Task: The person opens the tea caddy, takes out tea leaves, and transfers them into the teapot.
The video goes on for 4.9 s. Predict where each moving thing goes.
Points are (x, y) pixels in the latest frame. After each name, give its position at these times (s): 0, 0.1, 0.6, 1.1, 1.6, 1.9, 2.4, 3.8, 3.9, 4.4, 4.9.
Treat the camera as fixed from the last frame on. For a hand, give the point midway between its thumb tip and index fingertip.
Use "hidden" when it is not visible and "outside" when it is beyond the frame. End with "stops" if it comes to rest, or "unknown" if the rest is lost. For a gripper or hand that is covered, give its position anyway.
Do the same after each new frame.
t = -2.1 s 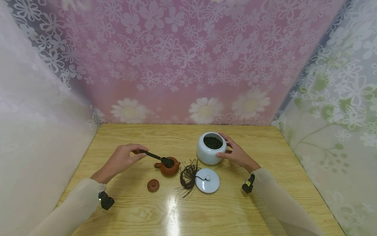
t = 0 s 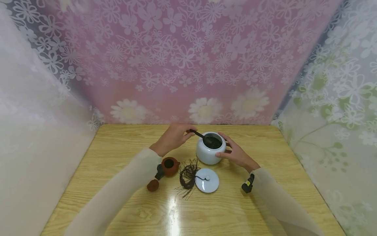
dark wooden tea scoop: (201, 136) (202, 136) (207, 141) (203, 139) (201, 137) (200, 138) (191, 132) (157, 140) (156, 142) (152, 156) (154, 159)
left hand: (200, 134) (203, 135) (211, 142) (207, 139) (198, 135) (196, 135) (186, 131) (149, 138) (148, 140) (145, 153) (149, 156)

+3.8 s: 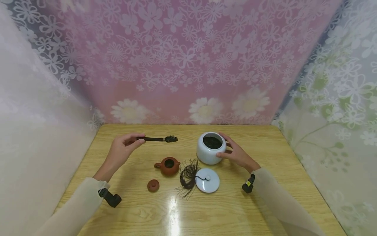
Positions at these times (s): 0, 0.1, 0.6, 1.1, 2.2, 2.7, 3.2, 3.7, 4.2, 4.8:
dark wooden tea scoop: (157, 140) (156, 142) (152, 156) (154, 159) (159, 159) (159, 161) (157, 159) (150, 157) (145, 143) (144, 142)
left hand: (150, 138) (149, 140) (146, 153) (149, 156) (157, 159) (156, 162) (153, 159) (145, 156) (138, 145) (140, 144)

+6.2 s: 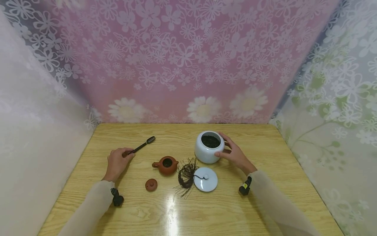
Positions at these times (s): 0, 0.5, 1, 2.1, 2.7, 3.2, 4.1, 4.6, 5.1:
small brown clay teapot lid: (151, 185) (151, 185) (151, 185) (151, 185) (151, 185) (152, 186) (159, 163) (167, 160) (168, 161)
left hand: (138, 152) (137, 150) (137, 146) (156, 174) (159, 185) (158, 186) (168, 166) (174, 161) (174, 162)
right hand: (221, 142) (226, 138) (219, 136) (182, 150) (175, 158) (173, 163) stops

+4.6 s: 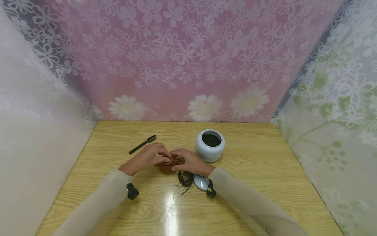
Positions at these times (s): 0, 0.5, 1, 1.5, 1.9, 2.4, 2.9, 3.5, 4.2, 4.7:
white tea caddy lid with tassel: (203, 180) (203, 180) (203, 180) (203, 180) (203, 180) (203, 180) (203, 180) (207, 177) (206, 175) (200, 156)
left hand: (174, 160) (174, 161) (174, 160) (178, 154) (189, 155) (201, 163) (211, 171) (213, 177) (212, 174) (204, 156)
right hand: (173, 162) (173, 162) (173, 160) (179, 144) (196, 130) (218, 127) (222, 134) (219, 138) stops

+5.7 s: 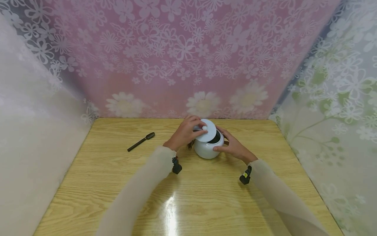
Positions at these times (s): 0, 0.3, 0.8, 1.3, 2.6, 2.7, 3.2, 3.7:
white tea caddy lid with tassel: (204, 130) (209, 131) (212, 134) stops
left hand: (210, 130) (215, 130) (218, 133) stops

